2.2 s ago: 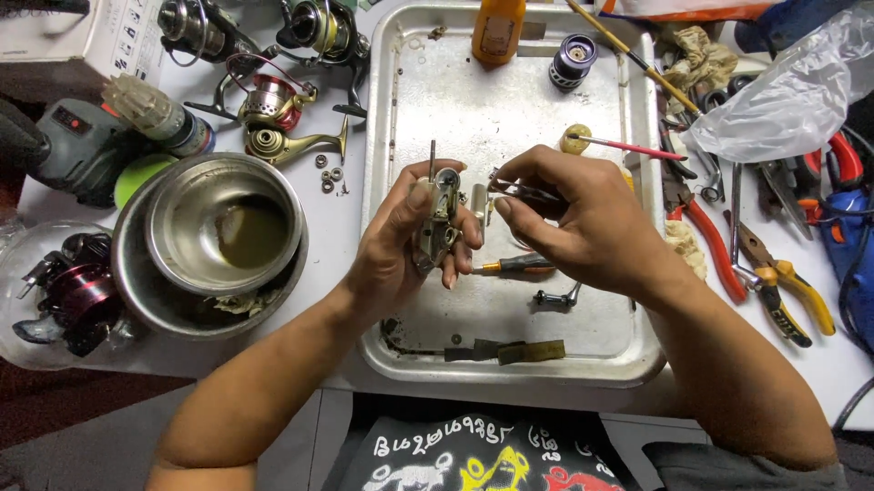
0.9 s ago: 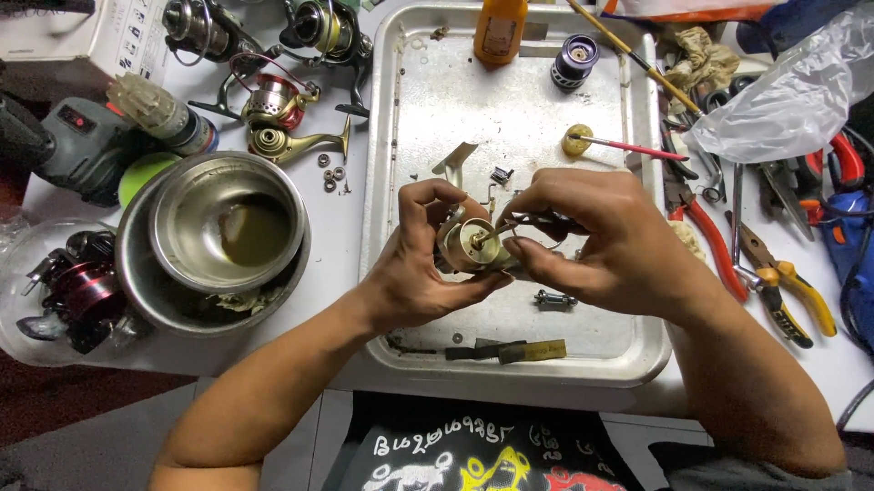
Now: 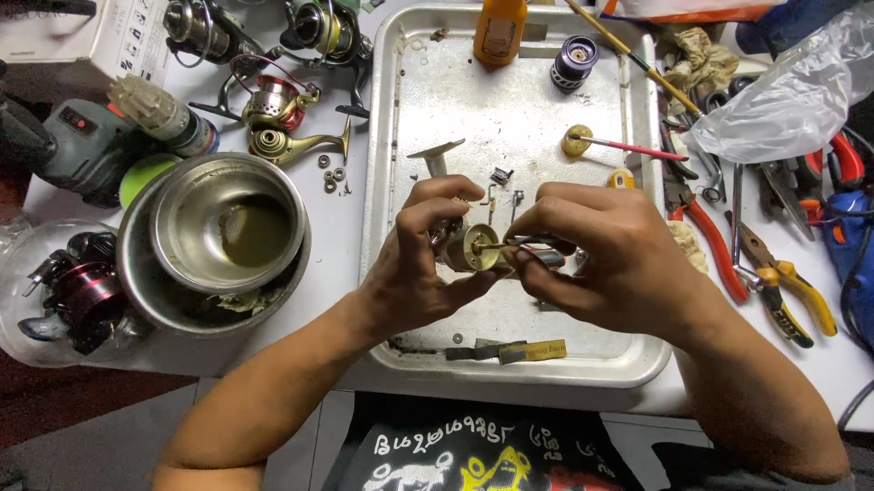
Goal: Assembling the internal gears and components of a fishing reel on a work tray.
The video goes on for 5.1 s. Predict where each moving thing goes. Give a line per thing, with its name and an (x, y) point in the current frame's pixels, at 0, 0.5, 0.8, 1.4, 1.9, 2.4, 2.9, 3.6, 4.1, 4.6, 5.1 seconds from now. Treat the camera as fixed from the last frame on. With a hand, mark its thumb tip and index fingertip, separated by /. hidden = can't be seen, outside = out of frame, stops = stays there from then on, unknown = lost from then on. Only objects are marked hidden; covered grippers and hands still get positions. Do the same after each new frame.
silver fishing reel body with rotor: (467, 244) (464, 233) (466, 242) (468, 236) (463, 232) stops
metal tweezers: (535, 247) (539, 217) (542, 207) hidden hidden hidden hidden hidden hidden hidden hidden
left hand: (502, 271)/(461, 214) (503, 266)/(446, 181) (434, 206)/(458, 171) (453, 202)/(472, 188) (436, 189)/(464, 167) (430, 189)/(472, 170) (491, 255)/(483, 187) (429, 189)/(473, 170) (432, 195)/(472, 172) (437, 196)/(466, 172) (434, 191)/(461, 165)
right hand: (508, 253)/(516, 244) (526, 231)/(530, 224) (523, 222)/(532, 226) (506, 198)/(517, 206) (503, 196)/(508, 199) stops

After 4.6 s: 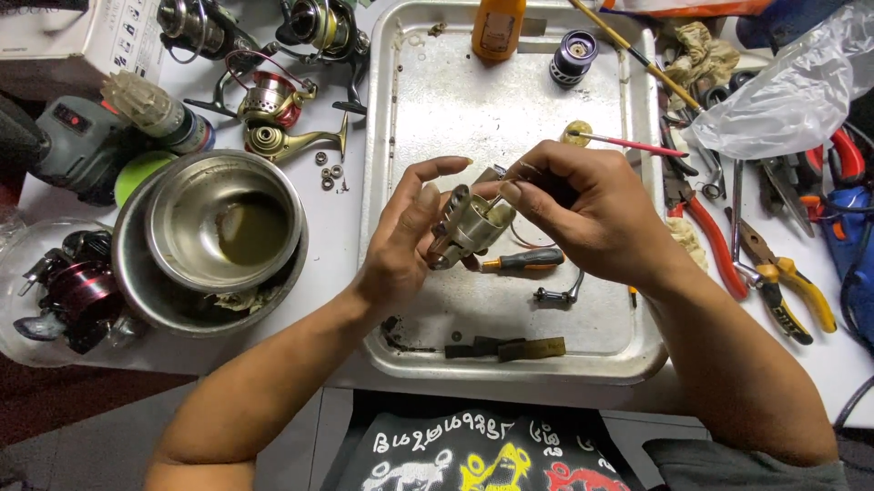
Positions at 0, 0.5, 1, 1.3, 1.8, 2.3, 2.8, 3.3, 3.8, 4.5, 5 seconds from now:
silver fishing reel body with rotor: (467, 226) (465, 226) (465, 229) (470, 230) (473, 239) (433, 209) (414, 199) (434, 237) (446, 250) (470, 276) (459, 263)
metal tweezers: hidden hidden hidden hidden hidden hidden (461, 284) (485, 305) stops
left hand: (436, 194)/(465, 169) (433, 189)/(461, 162) (434, 185)/(471, 166) (445, 202)/(486, 185) (448, 227)/(491, 187) (444, 227)/(456, 179) (449, 219)/(413, 171) (477, 282)/(444, 214) (481, 297)/(459, 230) (509, 329)/(487, 263) (504, 311)/(478, 244)
right hand: (504, 190)/(510, 195) (505, 187)/(511, 193) (506, 188)/(509, 195) (505, 189)/(506, 190) (512, 179)/(507, 184) (517, 231)/(510, 220) (474, 294)/(470, 279) (546, 206)/(548, 214) (563, 207)/(533, 163) (558, 205)/(534, 177) (573, 200)/(559, 141)

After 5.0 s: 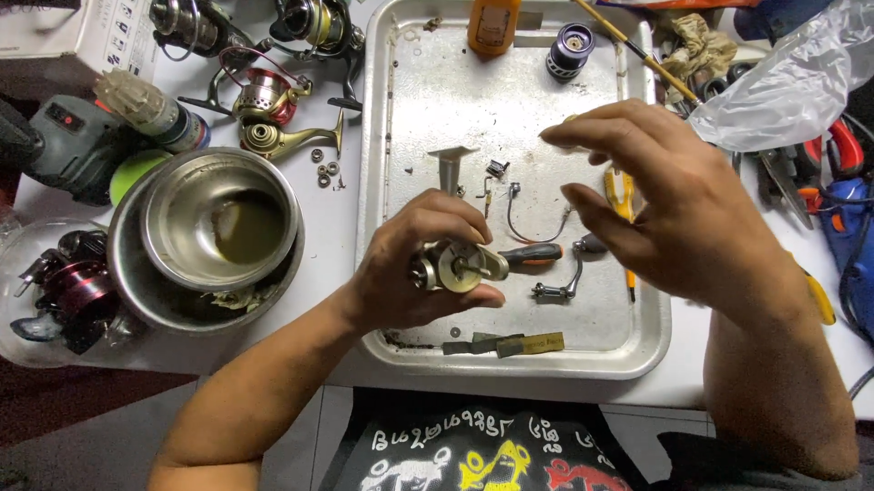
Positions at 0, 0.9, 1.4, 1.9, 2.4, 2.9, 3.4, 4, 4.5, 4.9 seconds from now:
silver fishing reel body with rotor: (453, 259) (435, 228) (462, 260) (463, 244) (463, 243) (462, 246) (461, 247) (459, 248) (457, 248) (447, 236)
yellow-handled screwdriver: (620, 202) (622, 214) (735, 178) (646, 220) (615, 229) (613, 237) (609, 234) (595, 237) (594, 244) (586, 232)
left hand: (499, 306)/(472, 239) (481, 255)/(444, 203) (504, 295)/(489, 237) (504, 265)/(485, 223) (503, 264)/(486, 225) (505, 266)/(487, 226) (501, 258)/(486, 221) (486, 251)/(476, 225) (486, 257)/(477, 226) (480, 249)/(468, 219)
right hand: (568, 195)/(553, 134) (595, 188)/(646, 198) (772, 148)/(780, 137) (713, 230)/(704, 179) (672, 236)/(658, 193) (671, 250)/(662, 201) (660, 241)/(644, 202) (622, 225)/(607, 216) (630, 252)/(615, 211) (617, 252)/(617, 201)

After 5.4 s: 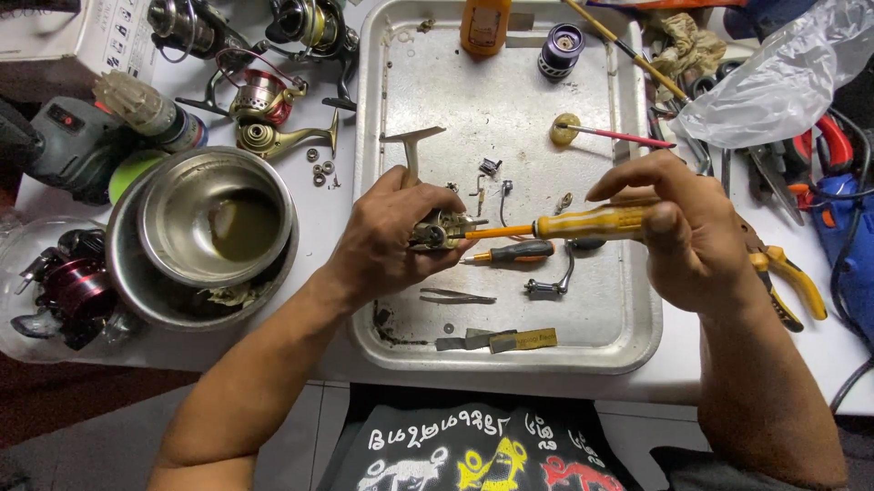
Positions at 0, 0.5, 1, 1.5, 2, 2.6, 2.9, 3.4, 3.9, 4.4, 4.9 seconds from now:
silver fishing reel body with rotor: (438, 230) (437, 229) (435, 225) (433, 220) (429, 219) (433, 224) (431, 217) (441, 250) (431, 254) (460, 276) (457, 270)
yellow-handled screwdriver: (574, 225) (574, 224) (571, 226) (567, 215) (564, 219) (573, 208) (583, 202) (592, 185) (680, 101) (559, 229) (582, 206)
left hand: (472, 242)/(456, 211) (469, 246)/(455, 209) (469, 241)/(455, 208) (465, 235)/(451, 204) (461, 233)/(450, 201) (472, 244)/(454, 209) (466, 236)/(450, 201) (450, 218)/(467, 220) (444, 209)/(461, 238) (484, 227)/(483, 271) (476, 216)/(492, 263)
right hand: (659, 213)/(599, 192) (616, 212)/(614, 183) (595, 239)/(612, 193) (616, 237)/(600, 169) (606, 201)/(583, 166) (599, 223)/(607, 204) (616, 211)/(631, 193) (628, 203)/(634, 165) (728, 126)/(709, 93) (483, 244)/(480, 223) (514, 218)/(511, 203)

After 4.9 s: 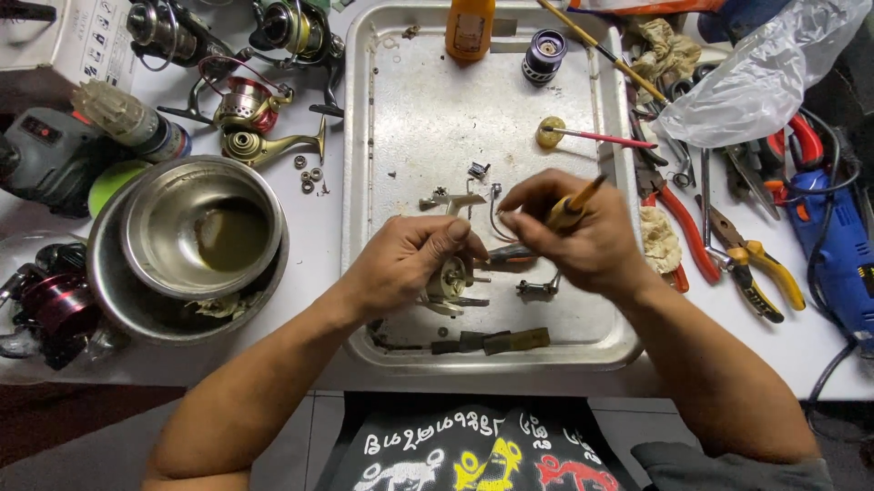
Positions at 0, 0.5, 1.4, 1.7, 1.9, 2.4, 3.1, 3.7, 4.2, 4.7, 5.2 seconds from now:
silver fishing reel body with rotor: (449, 276) (418, 240) (431, 241) (431, 243) (430, 244) (421, 246) (415, 239) (411, 233) (416, 239) stops
yellow-handled screwdriver: (569, 209) (603, 79) (580, 223) (571, 225) (569, 225) (539, 240) (531, 236) (531, 229) (537, 229) stops
left hand: (467, 221)/(484, 267) (397, 184)/(448, 212) (469, 309)/(450, 202) (470, 307)/(452, 208) (468, 309)/(453, 208) (410, 234)/(432, 230) (410, 207)/(426, 226) (405, 199)/(421, 218) (413, 205)/(428, 225) stops
right hand: (504, 222)/(500, 208) (606, 100)/(607, 102) (598, 223)/(599, 206) (587, 229)/(586, 216) (584, 229)/(583, 218) (554, 255)/(562, 234) (575, 207)/(558, 226) (568, 247)/(576, 211) (569, 243)/(569, 190) (608, 201)/(566, 185) (581, 218)/(574, 171)

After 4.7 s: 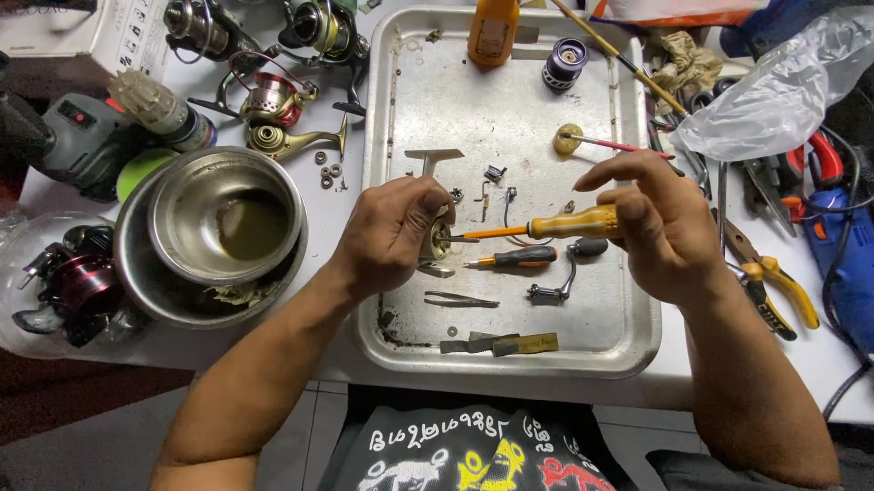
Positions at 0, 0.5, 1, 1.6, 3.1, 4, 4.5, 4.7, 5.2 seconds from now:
silver fishing reel body with rotor: (436, 239) (436, 240) (436, 237) (435, 234) (437, 259) (437, 254) stops
yellow-handled screwdriver: (557, 226) (558, 226) (560, 225) (557, 224) (583, 188) (724, 112) (737, 113) (748, 112) (725, 113)
left hand: (436, 204)/(449, 224) (437, 204)/(449, 225) (435, 198)/(446, 223) (431, 189)/(448, 218) (463, 214)/(476, 235) (461, 204)/(477, 223) stops
right hand: (629, 204)/(585, 188) (600, 220)/(594, 174) (589, 238)/(604, 162) (622, 252)/(589, 203) (626, 206)/(637, 181) (749, 111)/(758, 104) (761, 118)/(776, 99) (772, 110)/(793, 91) (753, 103)/(766, 98)

